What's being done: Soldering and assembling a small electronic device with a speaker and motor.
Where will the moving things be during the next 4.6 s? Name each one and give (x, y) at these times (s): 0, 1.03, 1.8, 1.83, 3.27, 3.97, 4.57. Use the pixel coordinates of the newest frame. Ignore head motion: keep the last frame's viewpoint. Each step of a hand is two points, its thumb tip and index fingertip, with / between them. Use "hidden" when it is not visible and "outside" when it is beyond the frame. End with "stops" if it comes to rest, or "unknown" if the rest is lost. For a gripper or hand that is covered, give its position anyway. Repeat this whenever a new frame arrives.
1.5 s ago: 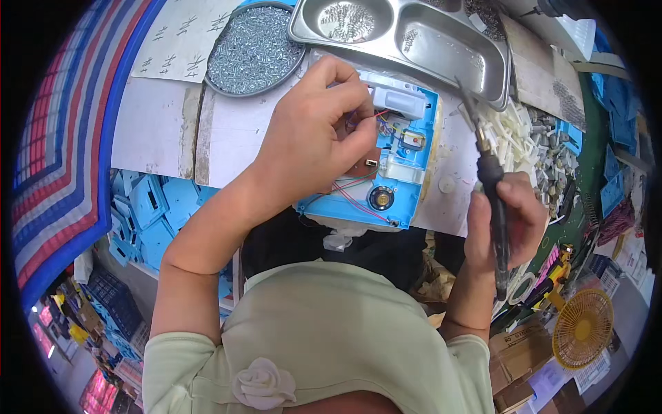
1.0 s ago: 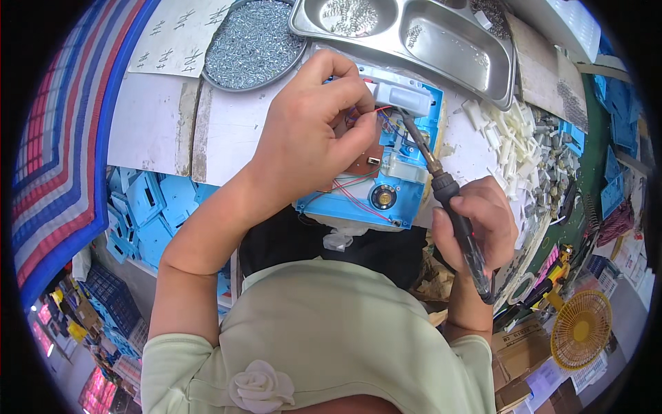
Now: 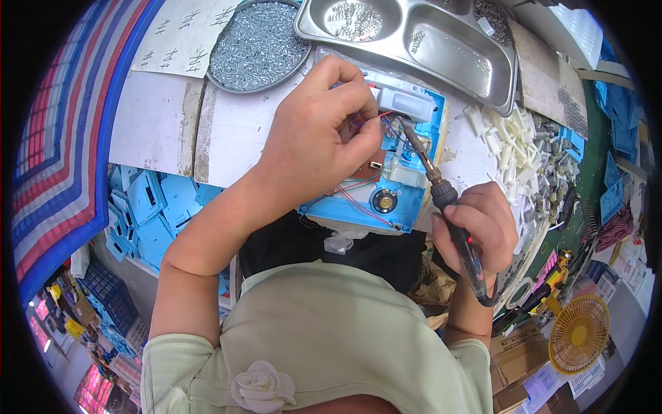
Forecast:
black soldering iron: (444, 195) (441, 181) (443, 181) (443, 181) (454, 194) (455, 193) (501, 214)
left hand: (369, 122)/(367, 117) (371, 119)/(367, 114) (372, 120)/(369, 114) (372, 120)/(368, 114) (372, 119)/(369, 113) (374, 122)/(366, 116) (397, 175)/(407, 165)
right hand: (431, 209)/(448, 207) (433, 194)/(451, 186) (434, 196)/(454, 184) (434, 196)/(454, 184) (445, 208)/(467, 202) (445, 209)/(469, 201) (485, 230)/(513, 225)

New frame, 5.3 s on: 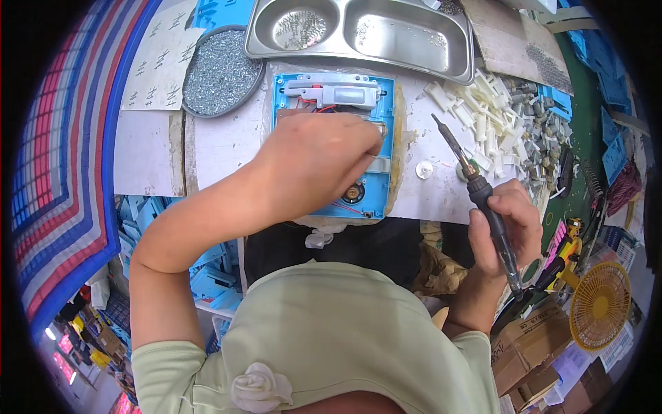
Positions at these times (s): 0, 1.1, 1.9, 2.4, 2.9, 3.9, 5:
black soldering iron: (480, 190) (359, 114) (416, 221) (383, 209) (399, 212) (398, 207) (424, 218)
left hand: (360, 154)/(365, 147) (354, 156)/(352, 148) (338, 176)/(347, 170) (339, 178)/(347, 169) (338, 177)/(346, 169) (341, 178)/(345, 173) (337, 182)/(345, 175)
right hand: (468, 207)/(494, 197) (374, 153)/(387, 121) (438, 241)/(448, 225) (419, 232)/(426, 217) (428, 235)/(440, 217) (423, 233)/(433, 216) (440, 239)/(453, 221)

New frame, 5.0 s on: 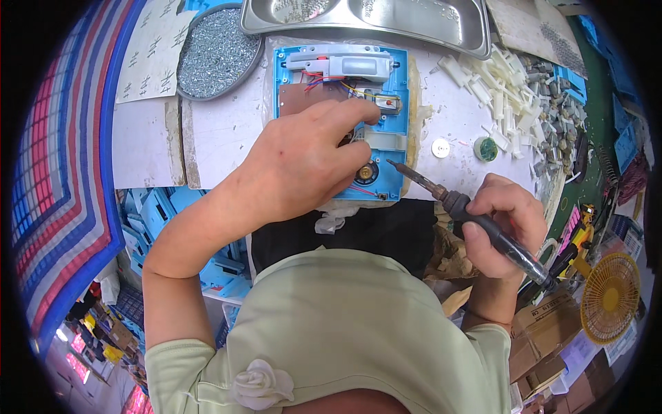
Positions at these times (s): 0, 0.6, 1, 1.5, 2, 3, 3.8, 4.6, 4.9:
black soldering iron: (457, 205) (585, 245) (616, 248) (624, 198) (624, 198) (624, 198) hidden hidden hidden
blue plastic back cover: hidden hidden (624, 121) (624, 121) (624, 121) (624, 121) (613, 117) hidden (605, 128)
left hand: (347, 162)/(355, 155) (317, 164)/(337, 148) (311, 154)/(332, 144) (305, 159)/(325, 149) (337, 142)/(360, 126) (355, 134)/(374, 107) (320, 164)/(337, 133) (372, 87)/(373, 61) (375, 81)/(375, 37)
right hand: (460, 224)/(474, 205) (582, 256)/(586, 250) (613, 235)/(613, 235) (525, 164)/(530, 151) (394, 102)/(418, 107) (399, 107)/(411, 106) (594, 109)/(601, 112) unknown

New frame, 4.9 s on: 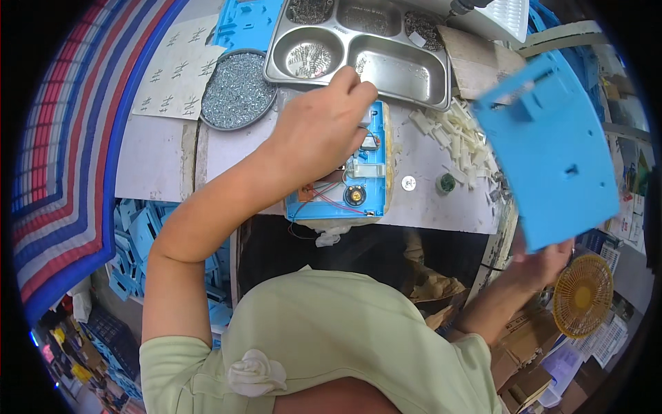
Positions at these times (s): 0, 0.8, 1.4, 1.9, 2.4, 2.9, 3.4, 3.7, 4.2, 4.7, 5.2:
blue plastic back cover: (548, 150) (344, 154) (335, 155) stops
left hand: (364, 129)/(367, 96) (315, 169)/(299, 113) (295, 180)/(288, 152) (239, 97)/(233, 97) (228, 96)/(221, 98) (235, 93)/(233, 92) (248, 101)/(249, 98) (239, 101)/(241, 103) (268, 122)/(270, 121) (287, 116)/(275, 120) (284, 120)/(277, 120)
right hand: (549, 229)/(556, 200) (379, 191)/(395, 149) (380, 190)/(377, 146) (289, 94)/(287, 84) (258, 87)/(262, 81) (259, 72)/(259, 65) (260, 96)/(263, 86) (253, 102)/(256, 89) (340, 72)/(346, 64) (415, 116)/(416, 114) (381, 95)/(385, 94)

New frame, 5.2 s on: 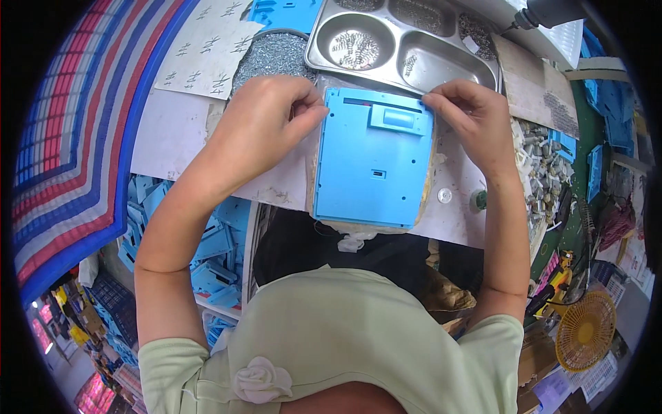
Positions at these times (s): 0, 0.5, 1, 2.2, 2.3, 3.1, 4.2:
grey electric screwdriver: (553, 11) hidden hidden (526, 38) (521, 41) (548, 182) (527, 291)
left hand: (321, 113)/(312, 112) (404, 162)/(404, 155) (390, 171)/(392, 164) (371, 200)/(377, 192) (372, 199)/(380, 191) (279, 85)/(271, 77) (335, 138)/(332, 125)
right hand: (427, 99)/(430, 97) (412, 98)/(424, 97) (442, 116)/(446, 104) unknown

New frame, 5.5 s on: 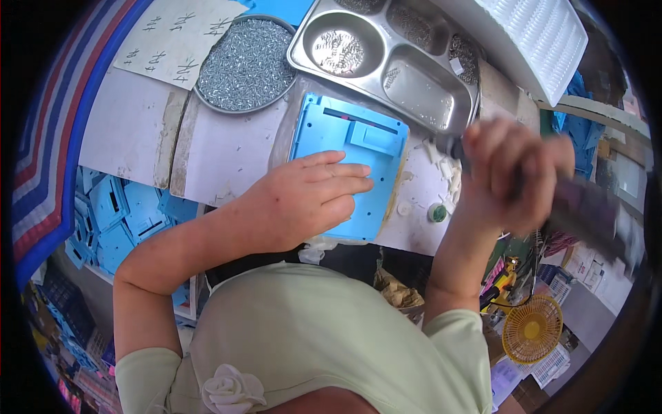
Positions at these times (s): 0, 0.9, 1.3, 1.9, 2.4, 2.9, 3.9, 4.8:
grey electric screwdriver: (548, 191) (508, 276) (451, 283) (471, 118) (437, 59) (468, 109) (421, 32) (412, 214)
left hand: (336, 214)/(335, 207) (329, 207)/(325, 197) (315, 201)/(314, 190) (272, 171)/(254, 165) (301, 160)/(286, 155) (310, 130)/(294, 131) (318, 190)/(315, 189) (302, 174)/(297, 161)
right hand: (516, 165)/(506, 171) (493, 381)/(499, 294) (426, 391)/(430, 276) (514, 120)/(440, 68) (431, 42)/(401, 23) (560, 126)/(466, 58) (324, 35)/(340, 41) (471, 301)/(395, 169)

